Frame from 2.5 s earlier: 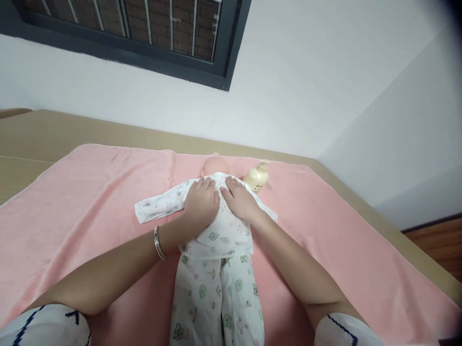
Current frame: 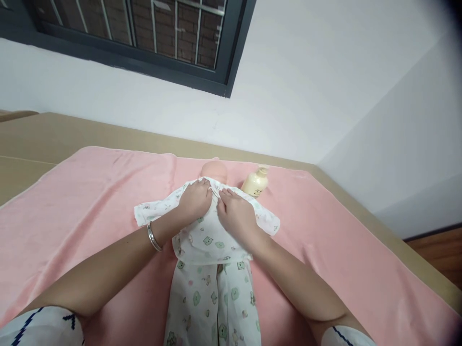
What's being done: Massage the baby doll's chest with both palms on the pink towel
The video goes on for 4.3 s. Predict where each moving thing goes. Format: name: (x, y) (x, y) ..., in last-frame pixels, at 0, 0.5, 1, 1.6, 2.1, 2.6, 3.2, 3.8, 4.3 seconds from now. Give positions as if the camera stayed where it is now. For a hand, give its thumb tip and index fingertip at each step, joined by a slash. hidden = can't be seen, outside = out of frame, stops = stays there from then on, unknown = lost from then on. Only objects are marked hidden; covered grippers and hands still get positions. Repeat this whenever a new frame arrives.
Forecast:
left hand: (209, 189)/(211, 186) (211, 192)/(216, 187) (210, 192)/(215, 187) (213, 198)/(217, 190) (214, 195)/(217, 188) (212, 191)/(214, 184) (209, 189)/(210, 182) (212, 192)/(212, 183) (213, 197)/(211, 185)
right hand: (222, 197)/(217, 197) (227, 190)/(219, 190) (227, 191)/(220, 189) (227, 190)/(221, 190) (226, 190)/(220, 187) stops

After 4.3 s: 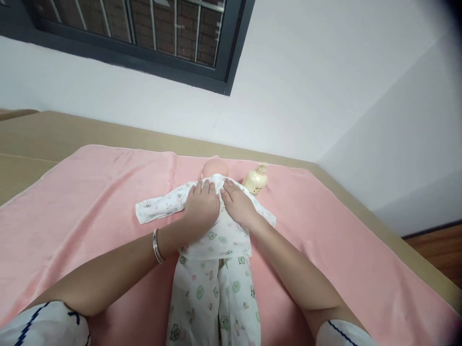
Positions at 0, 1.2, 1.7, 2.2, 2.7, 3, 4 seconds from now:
left hand: (214, 194)/(212, 182) (211, 188)/(214, 181) stops
right hand: (221, 190)/(220, 182) (223, 187)/(217, 180) (221, 192)/(217, 178) (218, 195)/(215, 181) (218, 193)/(215, 181) (255, 175)/(256, 156) (242, 186)/(244, 172)

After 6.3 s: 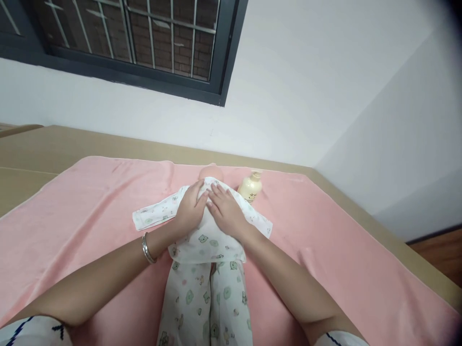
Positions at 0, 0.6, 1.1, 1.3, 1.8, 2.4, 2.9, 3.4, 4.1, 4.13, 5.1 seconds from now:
left hand: (205, 193)/(205, 181) (202, 196)/(207, 189) (205, 203)/(209, 193) (206, 199)/(206, 188) (207, 202)/(209, 191) (208, 202)/(210, 190) (209, 203)/(210, 191) (208, 201)/(209, 190) (209, 204)/(212, 192) (209, 204)/(213, 193) (208, 197)/(212, 190)
right hand: (207, 202)/(207, 188) (210, 201)/(210, 188) (212, 198)/(213, 186) (211, 204)/(214, 190) (213, 201)/(213, 190) (214, 202)/(213, 191) (216, 198)/(215, 186) (214, 209)/(213, 196) (215, 199)/(214, 188) (215, 198)/(215, 187) (213, 206)/(216, 193)

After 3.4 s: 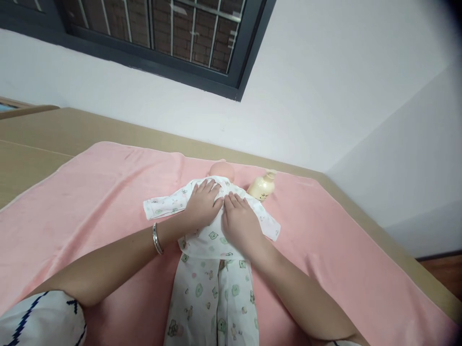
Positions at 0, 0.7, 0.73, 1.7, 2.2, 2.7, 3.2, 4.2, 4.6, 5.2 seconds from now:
left hand: (219, 198)/(221, 186) (220, 201)/(223, 189) (220, 201)/(224, 189) (219, 193)/(223, 187) (219, 197)/(225, 192) (221, 199)/(226, 190) (218, 195)/(221, 186) (214, 193)/(215, 185) (216, 195)/(216, 185) (238, 160)/(249, 167)
right hand: (226, 207)/(224, 193) (226, 196)/(225, 184) (226, 195)/(226, 184) (224, 203)/(227, 190) (225, 200)/(225, 189) (228, 196)/(226, 185) (231, 193)/(230, 185) (225, 198)/(223, 184) (223, 198)/(221, 187) (272, 183)/(271, 166)

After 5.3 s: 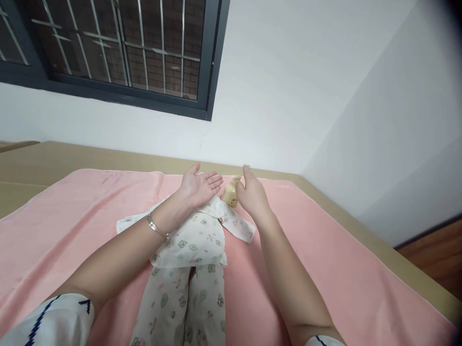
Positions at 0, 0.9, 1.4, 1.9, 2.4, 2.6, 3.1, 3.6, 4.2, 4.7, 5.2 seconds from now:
left hand: (202, 164)/(217, 173) (206, 167)/(219, 176) (178, 180)/(195, 187) (168, 180)/(204, 187) (179, 196)/(227, 206) (180, 196)/(232, 211) (182, 202)/(235, 225) (182, 206)/(234, 222) (184, 209)/(230, 219) unknown
right hand: (239, 181)/(241, 165) (228, 193)/(234, 175) (221, 190)/(226, 174) (143, 280)/(156, 212) (183, 228)/(197, 180) (159, 256)/(185, 195) (148, 282)/(171, 209) (144, 286)/(169, 212) (134, 301)/(168, 218) (115, 331)/(150, 233) outside/(130, 264)

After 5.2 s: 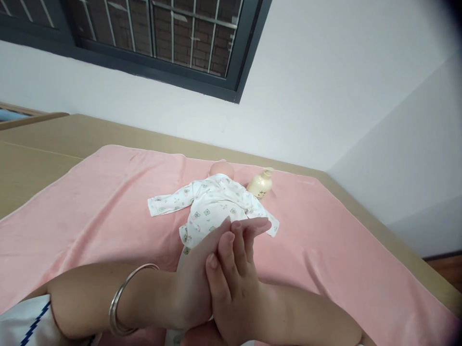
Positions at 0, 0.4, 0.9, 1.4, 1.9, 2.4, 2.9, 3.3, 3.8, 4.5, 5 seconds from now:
left hand: (235, 225)/(245, 213) (242, 234)/(219, 218) unknown
right hand: (176, 323)/(186, 252) (176, 329)/(189, 243) (182, 323)/(188, 249) (181, 320)/(187, 246) (180, 303)/(215, 234) (218, 199)/(212, 186) (222, 194)/(223, 183) (221, 198)/(222, 187) (222, 199)/(221, 188) (224, 194)/(222, 185) (225, 193)/(224, 182)

